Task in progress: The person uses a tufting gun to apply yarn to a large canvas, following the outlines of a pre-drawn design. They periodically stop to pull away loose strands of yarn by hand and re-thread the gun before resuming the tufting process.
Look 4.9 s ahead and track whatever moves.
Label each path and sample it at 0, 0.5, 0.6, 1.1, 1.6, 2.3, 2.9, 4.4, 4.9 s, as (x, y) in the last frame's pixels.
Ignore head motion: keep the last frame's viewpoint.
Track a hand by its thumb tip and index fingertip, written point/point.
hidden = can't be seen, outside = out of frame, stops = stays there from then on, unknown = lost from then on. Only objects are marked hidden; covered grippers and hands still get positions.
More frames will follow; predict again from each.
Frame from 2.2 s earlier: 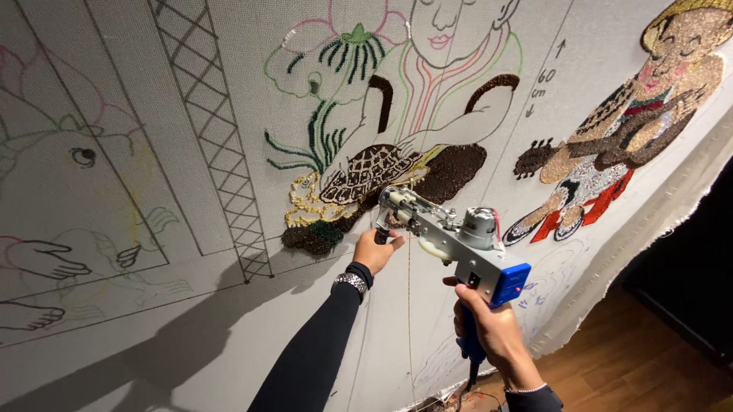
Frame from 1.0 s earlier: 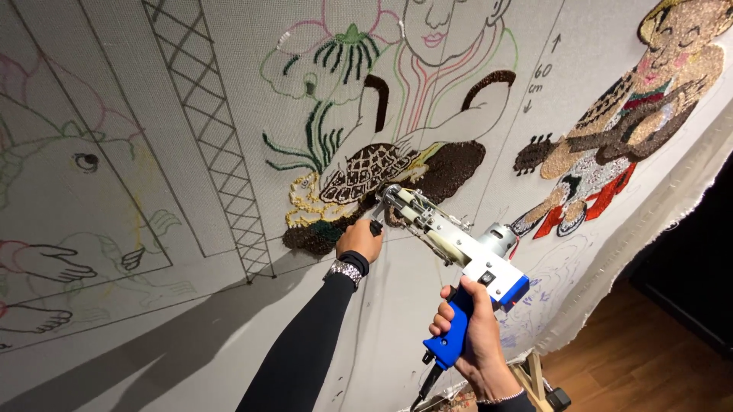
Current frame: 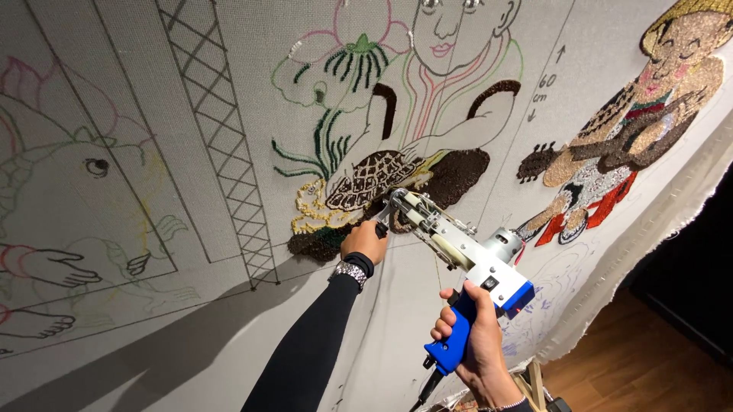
silver and blue tufting gun: (472, 256) (475, 255) (475, 255) (504, 266) (556, 283) (567, 282) (562, 285) (522, 281) (511, 269)
left hand: (386, 234)/(380, 235) (390, 233)/(382, 232) (390, 234)/(383, 233) (431, 254)/(424, 241) (469, 256)/(471, 267) (418, 219)/(408, 223) (394, 205)/(392, 208) (446, 266)/(443, 265) (435, 254)/(435, 259)
right hand: (470, 284)/(447, 297) (473, 284)/(451, 298) (473, 284)/(452, 298) (522, 310)/(483, 309) (592, 338)/(537, 328) (588, 324)/(569, 325) (583, 324)/(564, 325) (551, 319)/(526, 325) (538, 302)/(513, 313)

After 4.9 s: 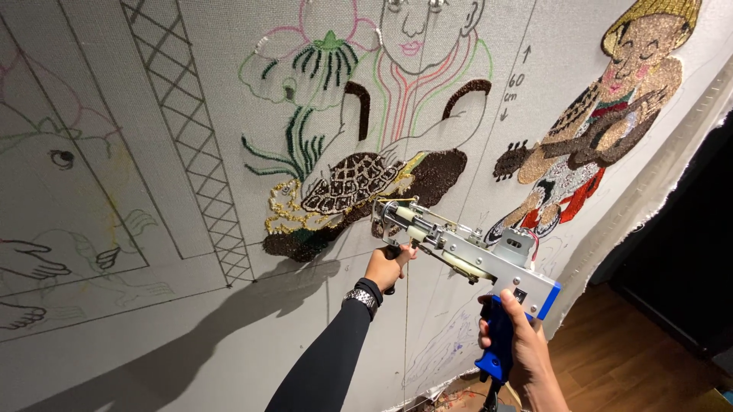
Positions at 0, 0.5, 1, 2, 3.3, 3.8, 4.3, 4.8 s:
silver and blue tufting gun: (483, 261) (477, 257) (476, 255) (476, 257) (477, 257) (467, 249) (472, 255) (486, 258)
right hand: (506, 291)/(483, 303) (497, 286)/(476, 300) (494, 283)/(473, 298) (494, 287)/(474, 299) (496, 284)/(474, 298) (481, 278)/(467, 289) (483, 288)/(477, 295) (503, 289)/(487, 297)

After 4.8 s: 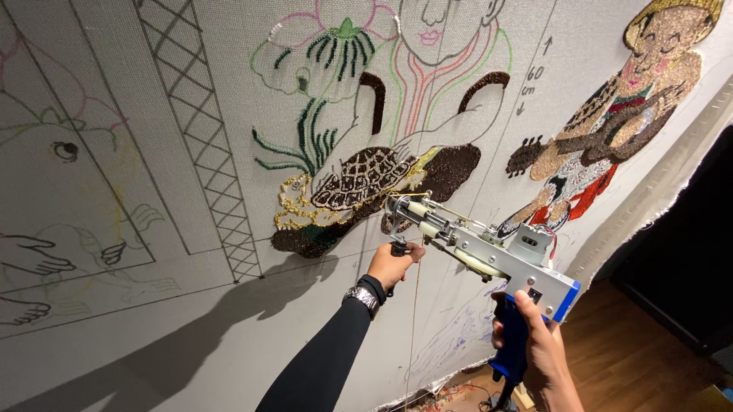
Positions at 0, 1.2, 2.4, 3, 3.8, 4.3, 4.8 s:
silver and blue tufting gun: (499, 259) (451, 247) (459, 250) (461, 249) (520, 263) (462, 261) (361, 283)
left hand: (423, 250)/(421, 254) (395, 231)/(391, 239) (383, 224)/(374, 237) (381, 224)/(372, 233) (439, 245)/(439, 247) (385, 265)/(387, 266) (303, 297)/(305, 311)
right hand: (520, 292)/(501, 299) (443, 290)/(452, 294) (448, 284)/(436, 293) (451, 279)/(435, 289) (535, 308)/(497, 303) (511, 296)/(477, 291) (386, 205)/(384, 204)

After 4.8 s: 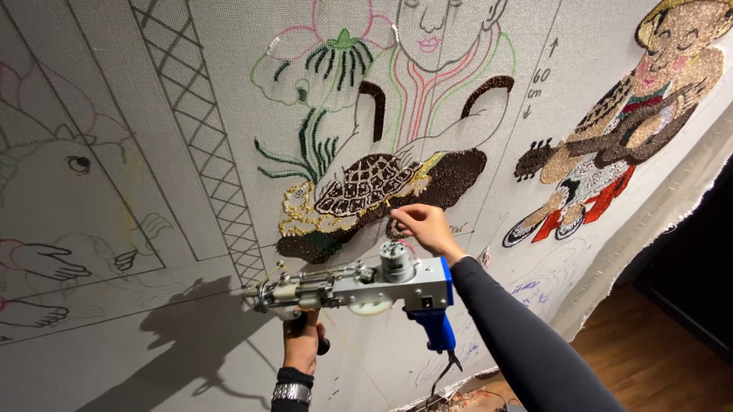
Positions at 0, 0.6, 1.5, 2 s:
left hand: (315, 305)/(316, 319) (314, 310)/(314, 315) (317, 313)/(324, 334) (321, 315)/(325, 331)
right hand: (396, 213)/(395, 212) (391, 225)/(401, 231) (384, 228)/(391, 198) (380, 225)/(391, 194)

